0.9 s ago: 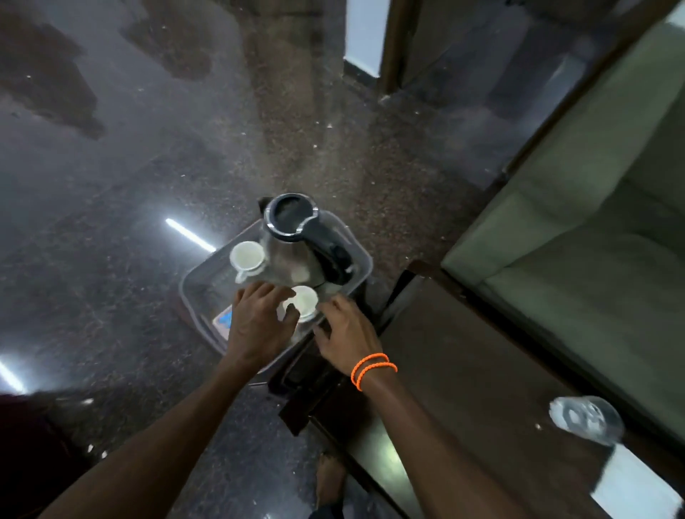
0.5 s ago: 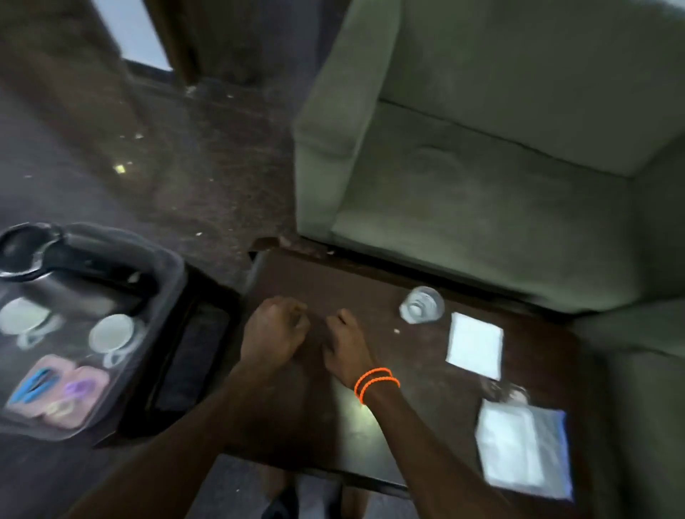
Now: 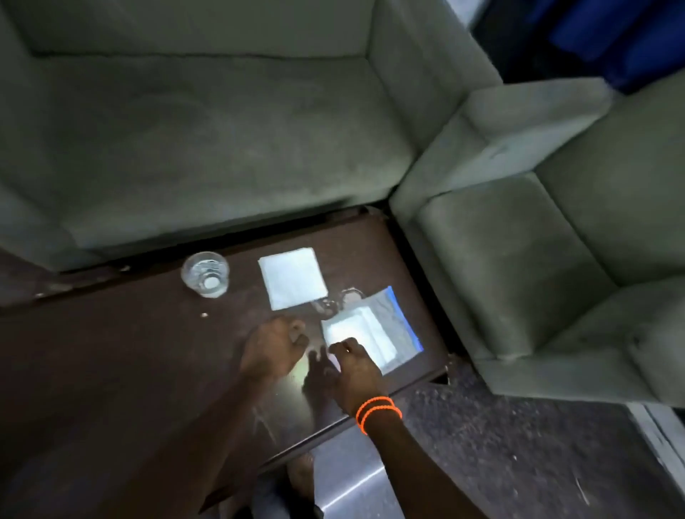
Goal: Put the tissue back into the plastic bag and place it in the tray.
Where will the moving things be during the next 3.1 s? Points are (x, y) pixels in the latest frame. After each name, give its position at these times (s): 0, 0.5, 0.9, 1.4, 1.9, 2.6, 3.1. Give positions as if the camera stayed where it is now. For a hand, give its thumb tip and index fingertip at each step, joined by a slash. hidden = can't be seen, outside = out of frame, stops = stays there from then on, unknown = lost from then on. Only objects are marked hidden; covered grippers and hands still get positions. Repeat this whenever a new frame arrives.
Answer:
clear zip bag of tissues with blue seal: (372, 333) (374, 340) (372, 322) (340, 288) (214, 288) outside outside
left hand: (304, 336)/(305, 330) (346, 327)/(337, 303) (343, 322)/(342, 314) (299, 229)/(304, 242) (159, 261)/(174, 241) outside outside
right hand: (330, 371)/(330, 353) (382, 357)/(386, 370) (424, 344)/(395, 346) (375, 299)/(400, 291) (240, 269)/(259, 252) outside outside

